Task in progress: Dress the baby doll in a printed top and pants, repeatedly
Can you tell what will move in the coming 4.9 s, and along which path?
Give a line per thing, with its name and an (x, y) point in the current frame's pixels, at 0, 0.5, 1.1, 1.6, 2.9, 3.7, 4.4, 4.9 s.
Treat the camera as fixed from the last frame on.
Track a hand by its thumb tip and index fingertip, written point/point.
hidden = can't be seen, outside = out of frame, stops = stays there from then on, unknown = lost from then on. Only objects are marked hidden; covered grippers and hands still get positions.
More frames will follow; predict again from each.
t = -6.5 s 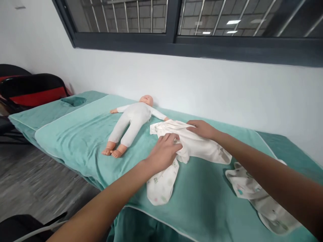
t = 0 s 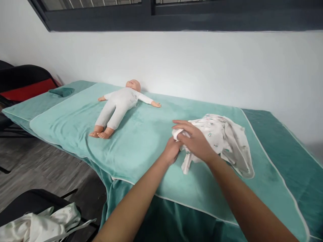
white baby top with teal print: (207, 141) (192, 139) (191, 139) (190, 139) (154, 136) (182, 147) (201, 146) (204, 132)
white baby pants with teal print: (222, 129) (222, 129) (222, 129) (213, 127) (222, 136) (261, 173) stops
right hand: (184, 130)/(177, 127) (184, 139)/(184, 129) (203, 137)/(204, 128) (200, 139)/(200, 132) (221, 133)/(222, 126) (188, 137)/(187, 129) (229, 99)/(230, 96) (248, 106)/(240, 108)

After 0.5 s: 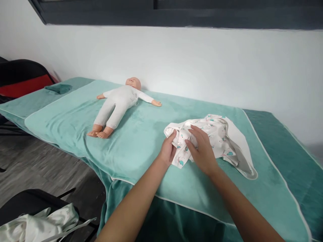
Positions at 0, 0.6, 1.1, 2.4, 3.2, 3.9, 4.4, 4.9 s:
white baby top with teal print: (194, 140) (193, 140) (192, 140) (155, 135) (184, 148) (209, 149) (209, 134) (194, 141)
white baby pants with teal print: (220, 129) (220, 129) (218, 128) (225, 137) (264, 175) stops
right hand: (187, 140)/(186, 129) (206, 138)/(207, 129) (203, 140)/(203, 132) (224, 134)/(225, 127) (193, 138)/(191, 130) (250, 100)/(252, 97) (260, 107)/(251, 109) (226, 122)/(218, 119)

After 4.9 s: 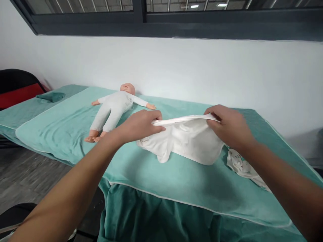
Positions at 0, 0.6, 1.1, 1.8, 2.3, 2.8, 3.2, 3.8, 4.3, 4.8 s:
white baby top with teal print: (186, 138) (181, 140) (174, 147) (177, 133) (176, 133) (175, 137) (175, 132) (173, 136) stops
left hand: (164, 128)/(157, 125) (149, 119)/(149, 113) (164, 129)/(161, 124) (165, 116)/(161, 116) (161, 116)/(159, 117) unknown
right hand: (211, 119)/(204, 117) (221, 119)/(216, 119) (179, 135)/(184, 128) (190, 126)/(193, 115) (190, 124)/(197, 120) (188, 127)/(191, 127) (181, 122)/(183, 115) (173, 124)/(178, 118) (176, 132)/(182, 126) (184, 147)/(185, 146)

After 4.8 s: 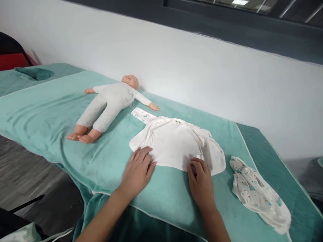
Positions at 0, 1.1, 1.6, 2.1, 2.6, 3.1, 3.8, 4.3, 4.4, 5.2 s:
baby doll: (116, 97) (116, 94) (157, 111) (188, 137) (185, 134) (191, 140) (191, 140) (191, 140) (183, 135) (183, 135)
white baby top with teal print: (174, 143) (174, 143) (174, 143) (174, 143) (174, 143) (155, 146) (155, 145) (157, 142) (156, 142) (195, 155)
left hand: (154, 161)/(152, 162) (104, 95)/(109, 101) (148, 115)/(150, 112) (178, 141)/(176, 139) (165, 138)/(169, 135) (153, 120)/(152, 121) (152, 119)/(150, 122) (158, 122)/(158, 119) (160, 122)/(160, 120) (186, 120)/(186, 120)
right hand: (188, 164)/(188, 162) (127, 82)/(133, 84) (165, 85)/(172, 86) (193, 114)/(198, 110) (155, 122)/(159, 119) (159, 119)/(164, 118) (158, 122)/(164, 123) (205, 123)/(203, 123) (209, 130)/(208, 130) (192, 137)/(192, 124)

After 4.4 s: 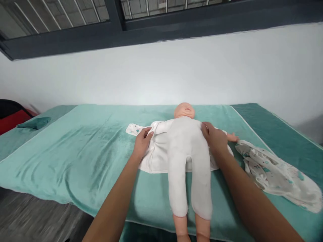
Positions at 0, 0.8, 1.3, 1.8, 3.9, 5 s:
baby doll: (187, 139) (187, 139) (187, 139) (173, 136) (170, 136) (170, 136)
white baby top with teal print: (157, 151) (194, 153) (164, 150) (162, 130) (175, 142) (175, 141)
left hand: (153, 131)/(153, 129) (173, 122)/(174, 122) (168, 126)/(169, 121) (195, 127)/(195, 123) (172, 114)/(176, 113) (164, 123)/(166, 117)
right hand: (203, 123)/(203, 123) (187, 136)/(185, 123) (203, 125)/(199, 122) (227, 116)/(225, 117) (200, 150)/(188, 134) (197, 133)/(196, 141)

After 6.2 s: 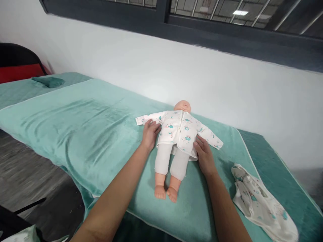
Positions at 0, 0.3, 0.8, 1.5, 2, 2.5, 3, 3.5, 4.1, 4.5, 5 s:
white baby pants with teal print: (262, 203) (262, 203) (259, 200) (196, 185) (182, 178) (182, 193) (178, 192) hidden outside outside (145, 216)
left hand: (159, 124)/(153, 118) (148, 123)/(141, 118) (161, 136)/(164, 132) (185, 205)/(187, 172) (176, 200)/(175, 198) (168, 190)/(172, 191) (189, 168)/(179, 165) unknown
right hand: (194, 141)/(195, 136) (193, 151)/(194, 146) (246, 212)/(255, 201) (216, 184)/(217, 174) (193, 211)/(186, 190) (190, 210)/(191, 205) (145, 226)/(157, 206) unknown

